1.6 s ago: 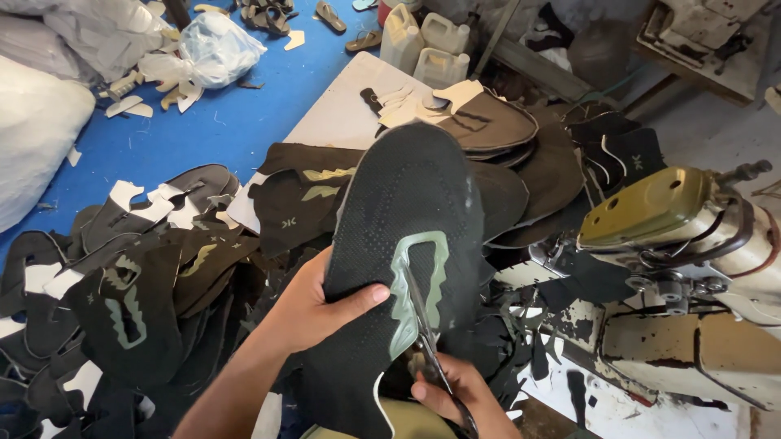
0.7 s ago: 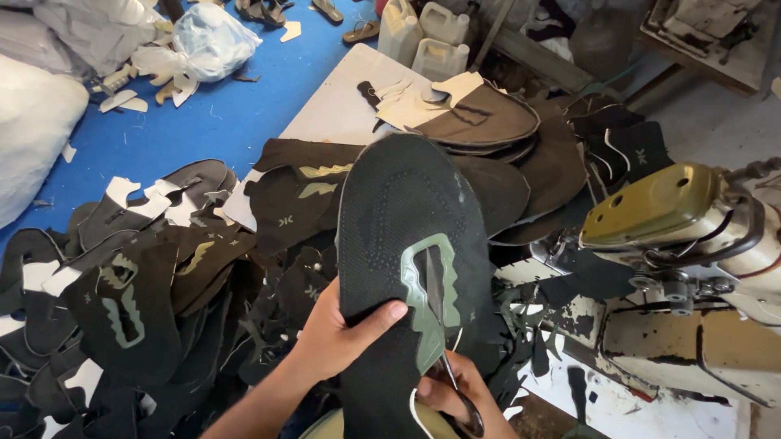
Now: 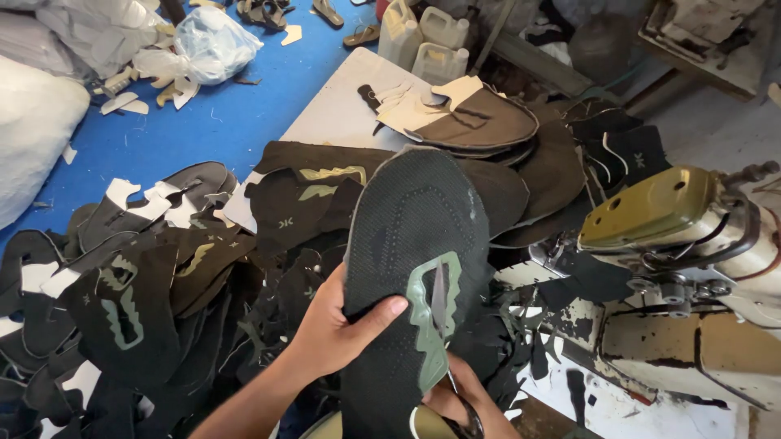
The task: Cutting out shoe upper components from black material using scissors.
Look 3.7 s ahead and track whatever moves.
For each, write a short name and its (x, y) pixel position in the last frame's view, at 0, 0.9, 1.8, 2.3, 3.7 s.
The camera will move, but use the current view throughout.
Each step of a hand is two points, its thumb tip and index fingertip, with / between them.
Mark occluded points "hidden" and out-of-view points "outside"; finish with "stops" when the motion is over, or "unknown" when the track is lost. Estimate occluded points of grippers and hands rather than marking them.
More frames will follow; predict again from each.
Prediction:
metal scissors: (449, 366) (441, 343) (439, 332) (442, 335) (451, 316)
left hand: (399, 304)/(399, 270) (398, 307)/(401, 266) (384, 291)/(380, 244) (386, 301)/(383, 256) (378, 302)/(384, 242)
right hand: (431, 394)/(426, 355) (432, 385)/(426, 338) (433, 376)/(421, 350) (439, 379)/(414, 345) (458, 371)/(437, 312)

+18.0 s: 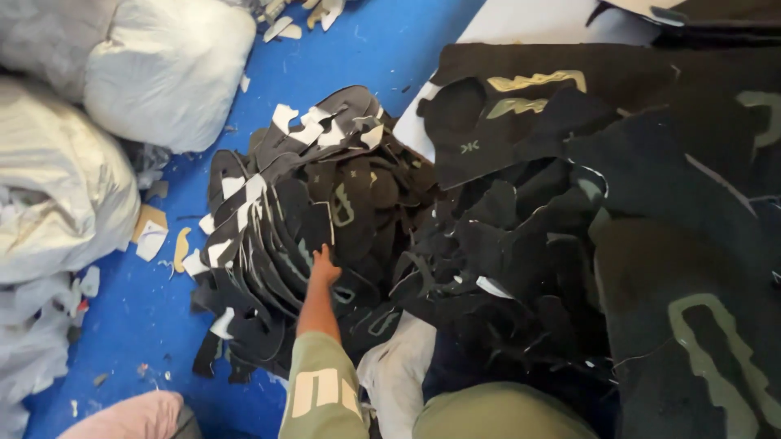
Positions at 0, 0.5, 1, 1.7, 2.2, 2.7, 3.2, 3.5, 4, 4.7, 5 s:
metal scissors: hidden hidden outside (663, 412) outside (663, 375) (646, 309) (677, 321) (665, 348) (667, 364) (714, 396)
black shoe upper with green trim: (307, 238) (297, 264) stops
black shoe upper with green trim: hidden hidden (613, 308) (612, 285) (666, 276) (653, 252) (634, 225) (657, 247) (657, 241) (702, 240) (733, 278)
left hand: (337, 270)/(323, 240) (396, 289)/(399, 289) (563, 388)/(568, 351) (574, 339)/(569, 299) (681, 382)/(675, 334) (691, 361)/(667, 318) (638, 308)/(627, 289) (673, 343)/(654, 313) (636, 312)/(633, 304) (655, 279)/(646, 253) (673, 320)/(669, 295)

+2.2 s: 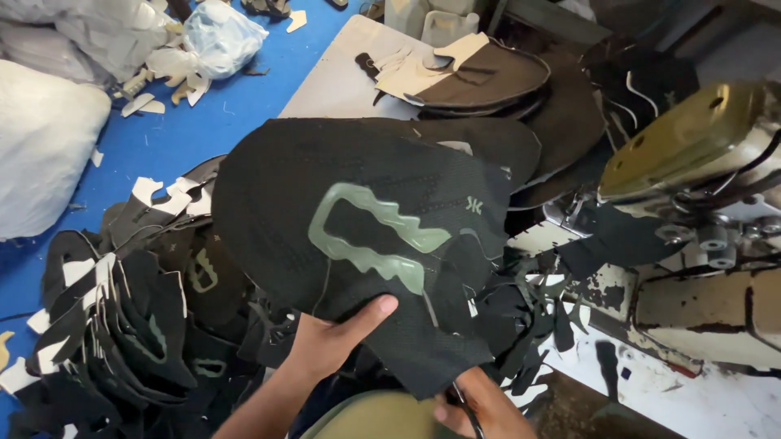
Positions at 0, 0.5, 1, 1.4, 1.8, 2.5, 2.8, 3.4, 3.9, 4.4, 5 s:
metal scissors: (454, 384) (442, 332) (431, 289) (454, 294) (443, 313) (434, 320) (430, 319) (432, 321) (432, 329) (429, 322) (445, 324)
black shoe upper with green trim: (366, 238) (366, 227) (360, 215) (379, 227) (378, 224) (374, 211) (401, 232) (395, 230) (388, 233) (396, 246) (397, 234)
left hand: (386, 303)/(381, 274) (391, 289)/(386, 270) (367, 267)/(368, 258) (390, 285)/(389, 272) (368, 270)/(375, 269) (350, 237)/(353, 225) (373, 264)/(376, 251) (368, 253)/(369, 224) (359, 255)/(364, 224) (370, 268)/(372, 236) (370, 257)/(373, 230)

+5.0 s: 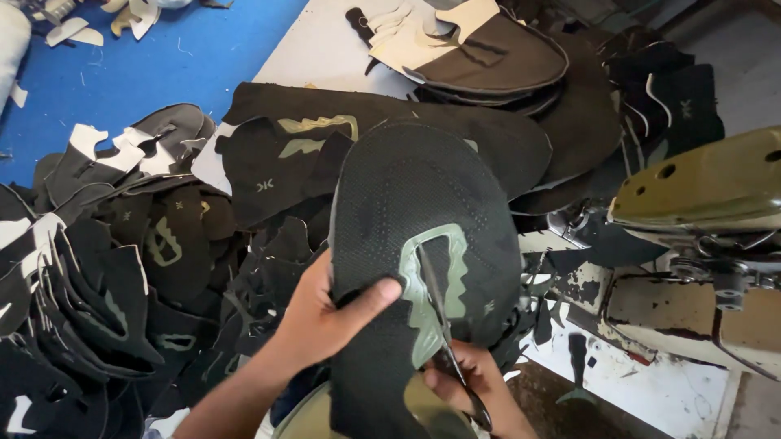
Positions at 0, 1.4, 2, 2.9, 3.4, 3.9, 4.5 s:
metal scissors: (445, 335) (440, 329) (441, 320) (446, 299) (445, 297) (439, 316) (477, 413)
black shoe upper with green trim: (421, 262) (422, 273) (428, 285) (436, 287) (448, 276) (456, 300) (442, 284)
left hand: (390, 289)/(390, 253) (394, 279)/(391, 231) (397, 285)/(397, 251) (396, 292)/(396, 227) (405, 314)/(406, 257) (404, 322)/(405, 283) (414, 332)/(409, 314)
right hand: (428, 379)/(433, 379) (434, 377)/(427, 354) (441, 374)/(434, 316) (464, 356)/(447, 298) (470, 365)/(454, 303) (456, 384)/(454, 315) (432, 372)/(431, 336)

